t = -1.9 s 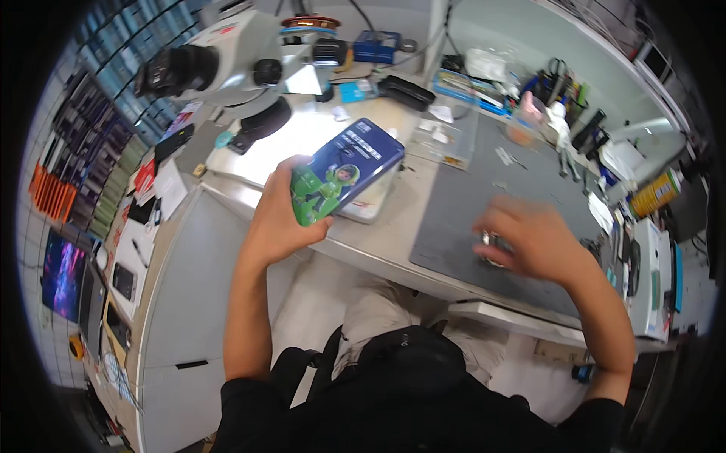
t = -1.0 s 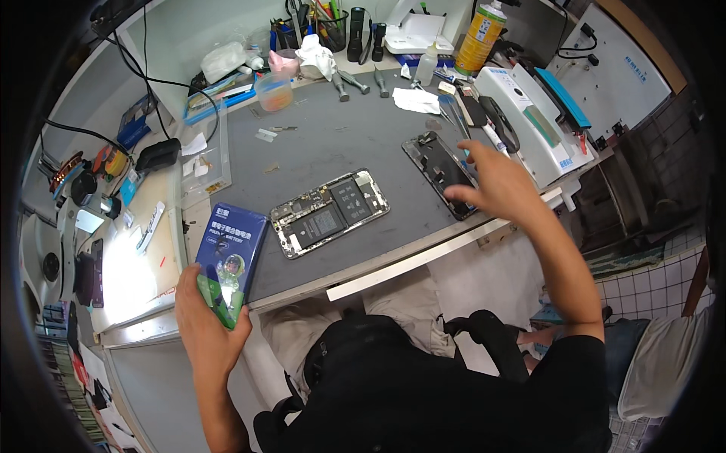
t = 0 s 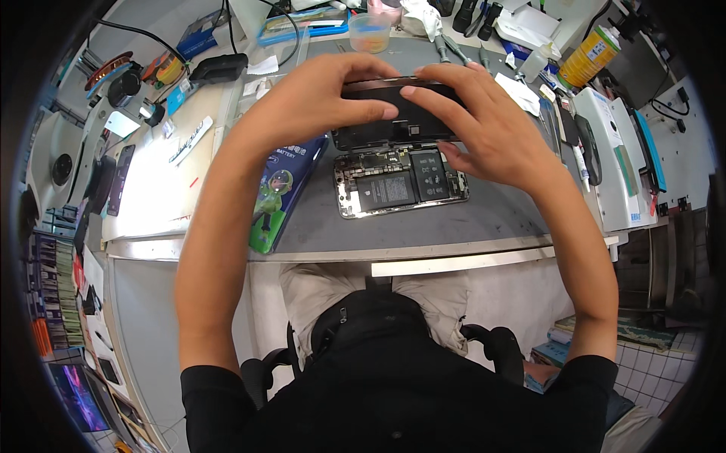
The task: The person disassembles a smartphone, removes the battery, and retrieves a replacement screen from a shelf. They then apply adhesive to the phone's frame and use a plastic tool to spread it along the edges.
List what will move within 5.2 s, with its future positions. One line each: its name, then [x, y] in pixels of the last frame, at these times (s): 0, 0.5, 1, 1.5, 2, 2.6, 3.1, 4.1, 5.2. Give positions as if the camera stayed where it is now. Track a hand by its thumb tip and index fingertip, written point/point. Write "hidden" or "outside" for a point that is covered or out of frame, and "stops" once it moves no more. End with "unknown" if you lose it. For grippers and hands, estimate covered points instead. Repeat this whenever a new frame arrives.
opened smartphone body: [400, 180] [400, 180] [400, 180] [400, 180] [400, 180] [400, 180] [400, 180] [400, 180] [448, 171]
black phone screen assembly: [397, 116] [384, 86] [385, 91] [401, 104] [406, 113] [396, 95] [189, 145] [168, 181] [168, 181]
teal pry tool: [559, 169] [559, 169] [559, 169] [559, 169] [559, 169] [559, 169] [559, 169] [559, 169] [536, 200]
left hand: [384, 109]/[387, 79] [360, 87]/[357, 67] [362, 91]/[358, 69] [376, 104]/[379, 84] [379, 113]/[384, 91] [367, 97]/[368, 77] [170, 162]/[166, 144] [275, 240]/[256, 185] [408, 203]/[405, 137]
right hand: [451, 135]/[408, 90] [408, 187]/[398, 170] [409, 200]/[397, 180] [430, 185]/[411, 159] [427, 177]/[419, 161] [404, 174]/[403, 167] [483, 187]/[478, 181] [565, 178]/[567, 159] [540, 205]/[538, 190]

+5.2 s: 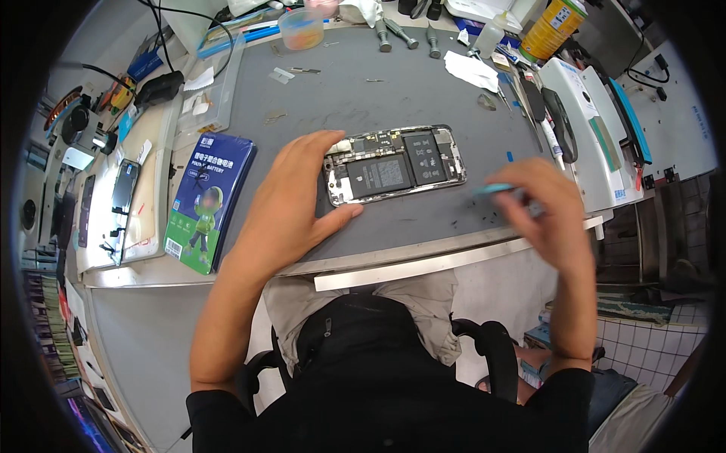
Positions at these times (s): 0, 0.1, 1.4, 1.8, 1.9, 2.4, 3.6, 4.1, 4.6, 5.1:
teal pry tool: [495, 189] [440, 191] [398, 199] [398, 198] [396, 198] [395, 200] [394, 217] stops
left hand: [350, 206]/[338, 134] [350, 207]/[338, 134] [348, 222]/[344, 143] stops
right hand: [504, 194]/[499, 177] [450, 201]/[446, 185] [415, 206]/[405, 190] [416, 206]/[405, 187] [414, 207]/[404, 189] [411, 208]/[402, 191] [423, 225]/[400, 201] [427, 232]/[399, 204] stops

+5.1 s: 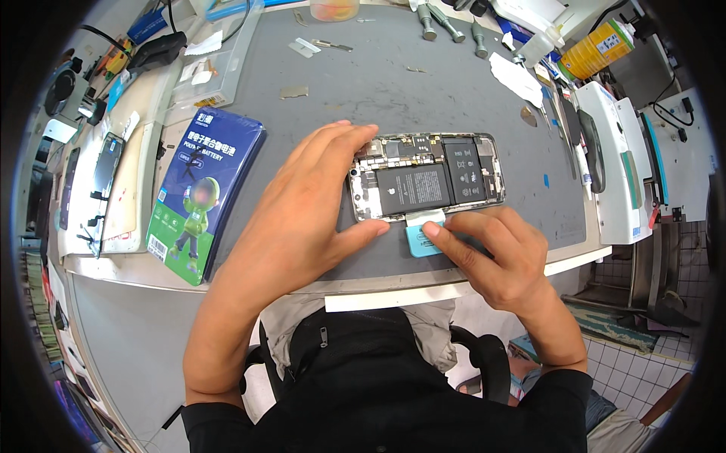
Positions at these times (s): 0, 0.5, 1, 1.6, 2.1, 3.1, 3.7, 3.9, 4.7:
teal pry tool: [425, 237] [423, 223] [440, 229] [463, 222] [454, 222] [439, 228] [434, 228] [432, 227] [421, 228]
clear squeeze bottle with needle tip: [535, 49] [535, 49] [545, 49] [522, 187] [508, 221] [533, 216] [506, 204] [498, 204] [543, 203]
left hand: [368, 223]/[372, 129] [362, 227]/[365, 127] [376, 227]/[367, 133] [395, 228]/[363, 108] [394, 228]/[360, 109] [373, 223]/[366, 120] [368, 223]/[365, 118] [365, 222]/[362, 118] [358, 223]/[354, 124]
right hand: [457, 252]/[432, 223] [538, 132]/[541, 97] [542, 46]/[554, 46] [531, 214]/[525, 158] [558, 257]/[503, 198] [535, 240]/[536, 195] [527, 225]/[510, 185] [523, 221]/[505, 182] [548, 225]/[547, 185]

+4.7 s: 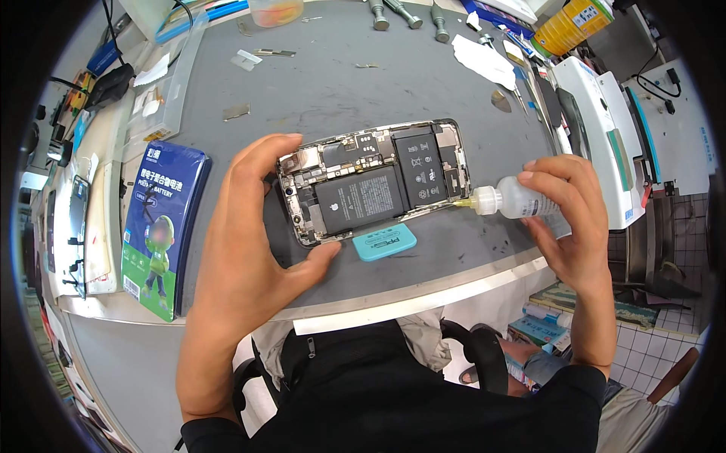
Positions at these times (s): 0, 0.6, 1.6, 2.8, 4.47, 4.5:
teal pry tool: [383, 241] [380, 238] [378, 234] [360, 239] [383, 248] [383, 248]
clear squeeze bottle with needle tip: [522, 198] [531, 202] [523, 201] [543, 191] [532, 149] [532, 149]
left hand: [319, 241]/[293, 140] [312, 239]/[290, 137] [307, 242]/[298, 144] [312, 244]/[303, 146] [325, 235]/[315, 143] [325, 235]/[315, 143]
right hand: [530, 219]/[524, 179] [550, 224]/[537, 185] [523, 225]/[527, 180] [531, 219]/[551, 167] [411, 264]/[390, 239] [411, 264]/[389, 240]

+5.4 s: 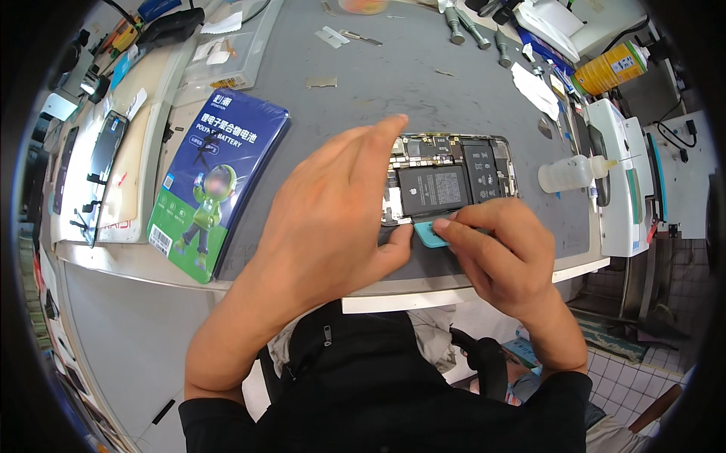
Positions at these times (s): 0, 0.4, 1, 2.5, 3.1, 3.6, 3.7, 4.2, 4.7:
opened smartphone body: [442, 178] [441, 177] [443, 178] [449, 179] [452, 209] stops
teal pry tool: [431, 233] [431, 239] [428, 241] [437, 252] [528, 266] [506, 248] [503, 247] [494, 244] [493, 251]
left hand: [384, 220]/[400, 121] [386, 220]/[397, 111] [383, 220]/[396, 112] [378, 220]/[400, 115] [375, 215]/[453, 149] [386, 218]/[475, 151] stops
right hand: [454, 242]/[442, 224] [453, 257]/[440, 234] [455, 268]/[436, 234] [462, 261]/[458, 241] [539, 271]/[544, 256] [524, 249]/[521, 236] [522, 248]/[518, 234] [517, 245]/[509, 231] [511, 259]/[506, 239]

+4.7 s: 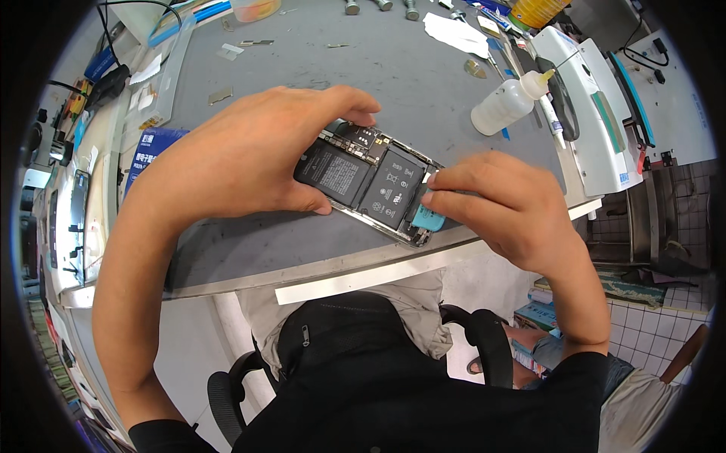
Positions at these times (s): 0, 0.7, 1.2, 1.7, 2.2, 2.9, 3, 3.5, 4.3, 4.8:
teal pry tool: [429, 214] [431, 218] [430, 219] [430, 220] [426, 216] [428, 219] [427, 219] [428, 218] [433, 183] [433, 183]
right hand: [456, 219]/[438, 197] [459, 229]/[441, 202] [462, 234]/[439, 206] [462, 236]/[440, 208] [451, 222]/[435, 196] [465, 232]/[437, 208] [466, 232]/[438, 208] [466, 233]/[437, 207] [500, 190]/[543, 146] [491, 113]/[508, 77]

